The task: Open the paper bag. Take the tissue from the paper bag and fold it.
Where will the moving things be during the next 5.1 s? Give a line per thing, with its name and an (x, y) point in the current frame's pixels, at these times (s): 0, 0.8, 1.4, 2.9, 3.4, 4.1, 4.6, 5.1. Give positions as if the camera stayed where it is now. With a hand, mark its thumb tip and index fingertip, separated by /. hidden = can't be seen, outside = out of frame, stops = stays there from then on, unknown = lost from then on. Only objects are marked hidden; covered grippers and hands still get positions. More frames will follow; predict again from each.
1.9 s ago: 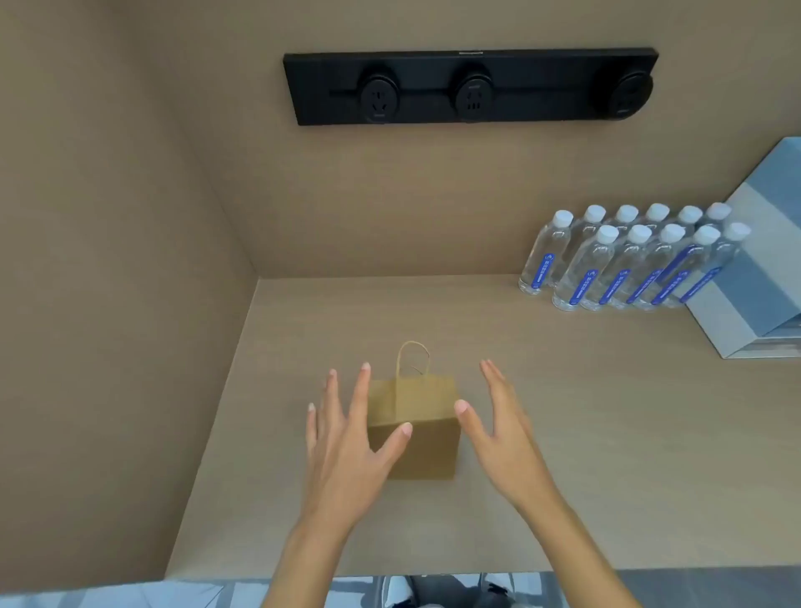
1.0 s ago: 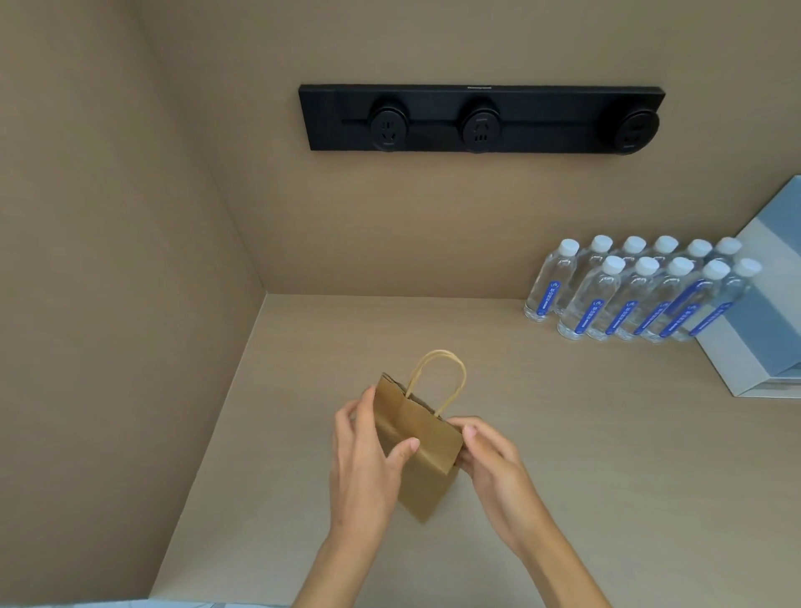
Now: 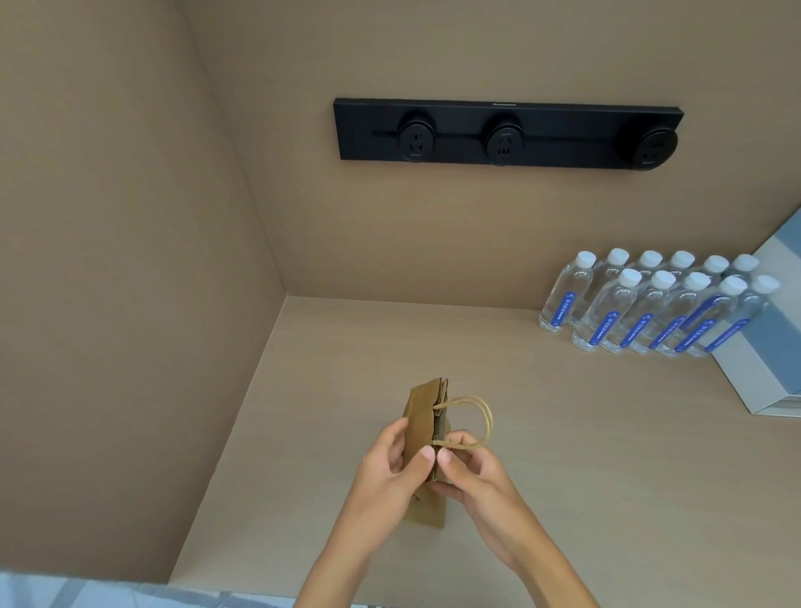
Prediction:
brown paper bag: (424, 449) (430, 454) (438, 472) (439, 484) (445, 487) (439, 493) stops
white tissue: hidden hidden hidden hidden hidden (453, 404) (452, 399) (476, 453)
left hand: (431, 453)/(410, 421) (355, 435)/(350, 442) (381, 417)/(407, 416) (379, 499)/(394, 434) (386, 486)/(402, 427) (389, 407)/(394, 369) (439, 414)/(444, 392) (449, 426)/(449, 413)
right hand: (435, 453)/(437, 456) (480, 487)/(488, 411) (506, 496)/(467, 465) (441, 481)/(440, 478) (426, 496)/(421, 495) (487, 376)/(460, 390) (476, 413)/(485, 364) (491, 417)/(496, 418)

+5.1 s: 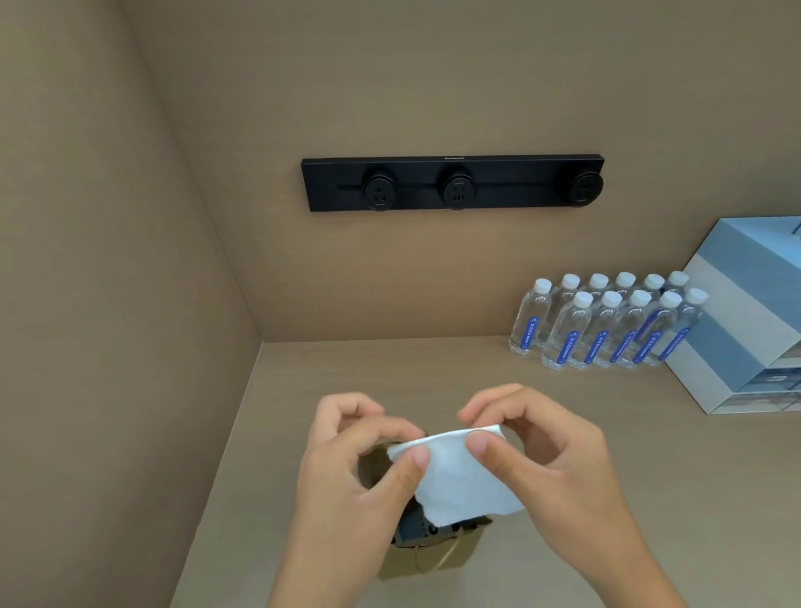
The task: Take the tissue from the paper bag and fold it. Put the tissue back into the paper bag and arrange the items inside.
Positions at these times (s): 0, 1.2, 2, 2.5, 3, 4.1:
brown paper bag: (429, 533) (413, 519) (407, 526) (425, 522) (419, 533) (416, 534)
white tissue: (458, 476) (412, 491) hidden hidden hidden hidden
left hand: (432, 453)/(431, 442) (380, 550)/(384, 468) (380, 561)/(378, 473) (388, 558)/(383, 470) (389, 569)/(385, 473) (385, 562)/(390, 477)
right hand: (468, 441)/(473, 441) (428, 493)/(428, 502) (383, 528)/(381, 532) (421, 521)/(422, 515) (402, 539)/(400, 537) (384, 538)/(387, 526)

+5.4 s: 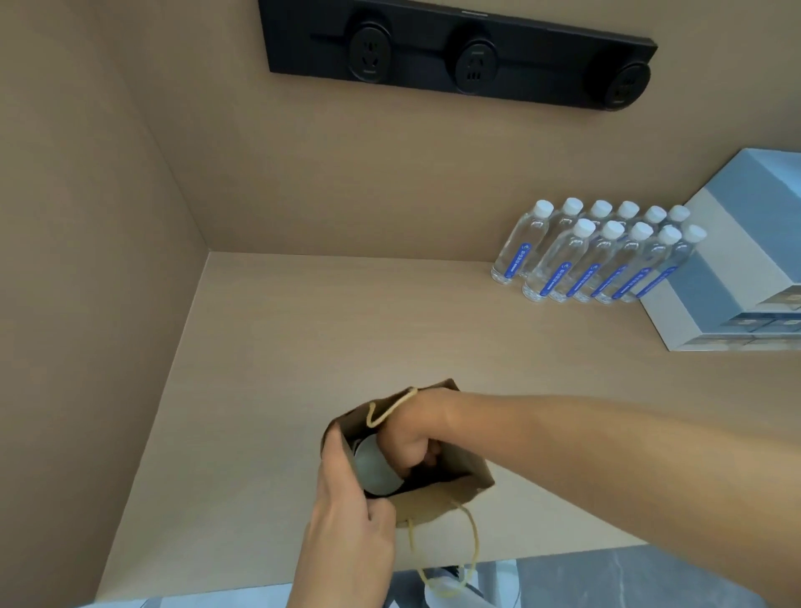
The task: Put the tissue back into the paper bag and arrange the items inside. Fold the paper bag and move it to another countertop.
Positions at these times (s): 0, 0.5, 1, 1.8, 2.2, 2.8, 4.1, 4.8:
brown paper bag: (408, 461) (402, 457) (399, 459) (425, 484) (418, 460) (427, 460) stops
white and blue paper cup: (377, 464) (371, 465) (366, 466) (395, 472) (402, 461) (402, 461) (402, 461) hidden
left hand: (371, 500)/(348, 405) (365, 495)/(320, 406) (358, 498)/(308, 407) (386, 503)/(332, 417) (385, 487)/(344, 396) (398, 482)/(368, 393) (390, 419)/(413, 408) (421, 477)/(405, 425)
right hand: (409, 466)/(427, 465) (372, 481)/(368, 483) (408, 477)/(424, 476) (436, 482)/(451, 484) (442, 456)/(454, 455) (415, 472)/(409, 465) (491, 406)/(475, 383) (454, 470)/(455, 418)

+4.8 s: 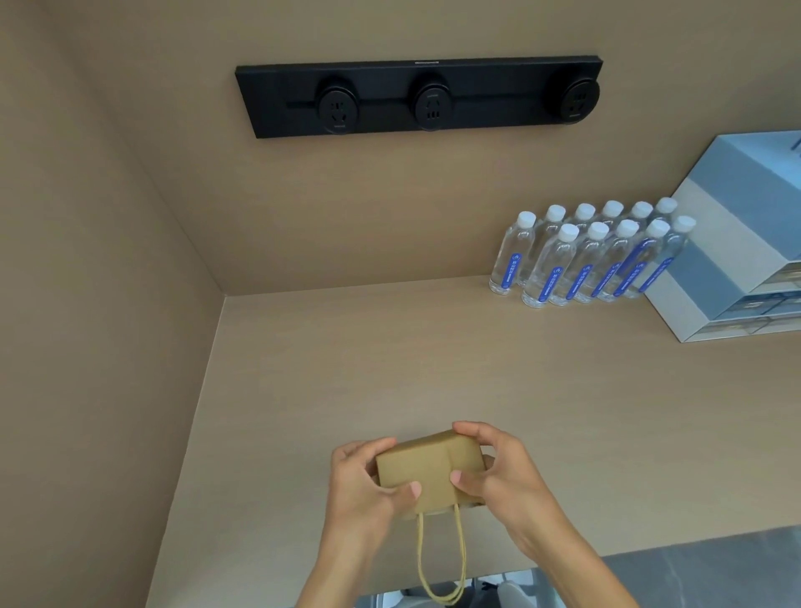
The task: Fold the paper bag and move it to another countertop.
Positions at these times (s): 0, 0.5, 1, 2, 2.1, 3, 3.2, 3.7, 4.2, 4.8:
brown paper bag: (431, 474) (422, 479) (424, 480) (422, 487) (418, 492) (454, 485) (565, 491) outside outside outside
left hand: (420, 489)/(402, 441) (403, 470)/(403, 455) (401, 464)/(397, 467) (406, 484)/(406, 459) (409, 485)/(412, 467) (427, 466)/(430, 477) (533, 468)/(539, 471) outside outside outside
right hand: (452, 480)/(449, 430) (441, 466)/(442, 440) (446, 458)/(446, 439) (458, 461)/(441, 446) (449, 463)/(437, 453) (488, 458)/(481, 449) (607, 467)/(605, 455) outside outside outside

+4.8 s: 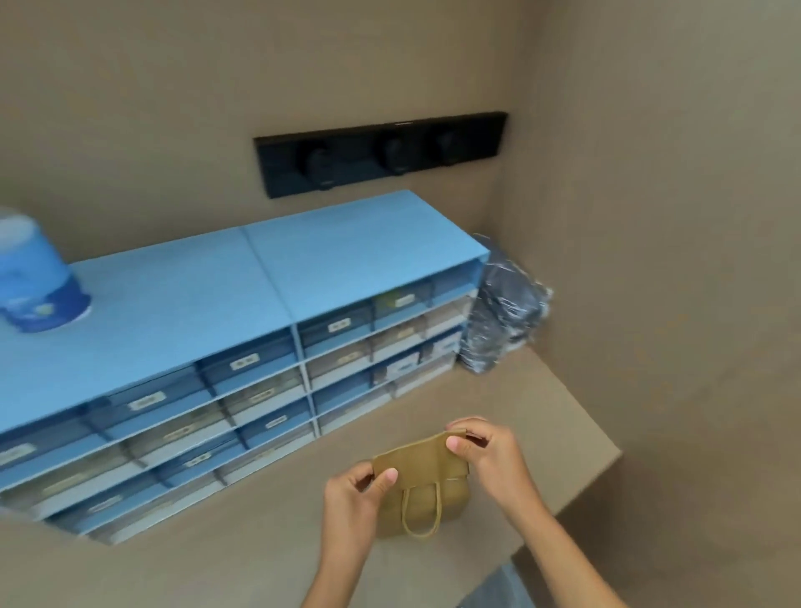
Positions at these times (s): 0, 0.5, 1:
brown paper bag: (422, 485) (420, 461) (423, 464)
left hand: (394, 474)/(402, 475) (393, 468)/(400, 464) (392, 474)/(396, 458)
right hand: (448, 446)/(443, 437) (429, 421)/(424, 419) (432, 426)/(424, 410)

